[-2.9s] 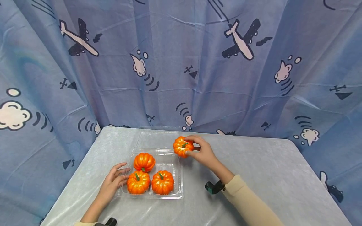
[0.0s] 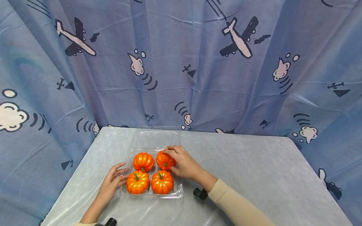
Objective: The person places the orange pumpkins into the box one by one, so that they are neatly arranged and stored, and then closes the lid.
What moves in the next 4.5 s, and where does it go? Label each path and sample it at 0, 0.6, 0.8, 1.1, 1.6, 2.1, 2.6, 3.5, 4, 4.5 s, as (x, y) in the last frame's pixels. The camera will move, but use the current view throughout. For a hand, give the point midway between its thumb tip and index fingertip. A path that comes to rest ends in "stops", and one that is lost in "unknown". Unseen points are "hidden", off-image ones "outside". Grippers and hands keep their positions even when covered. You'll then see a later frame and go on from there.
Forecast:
left hand: (131, 168) (131, 168) (131, 168) (131, 168) (131, 168) (131, 168) (131, 168) (131, 168) (122, 168) (117, 174)
right hand: (173, 159) (174, 160) (176, 155) (183, 147) (184, 146) (184, 145) (186, 142) (190, 148) (192, 157) (189, 176)

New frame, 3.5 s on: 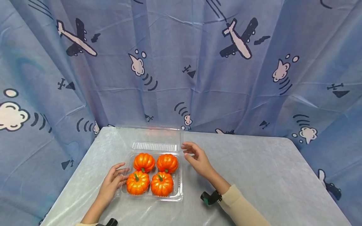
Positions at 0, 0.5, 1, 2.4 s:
left hand: (130, 168) (122, 167) (117, 174) unknown
right hand: (190, 149) (192, 157) (189, 176) unknown

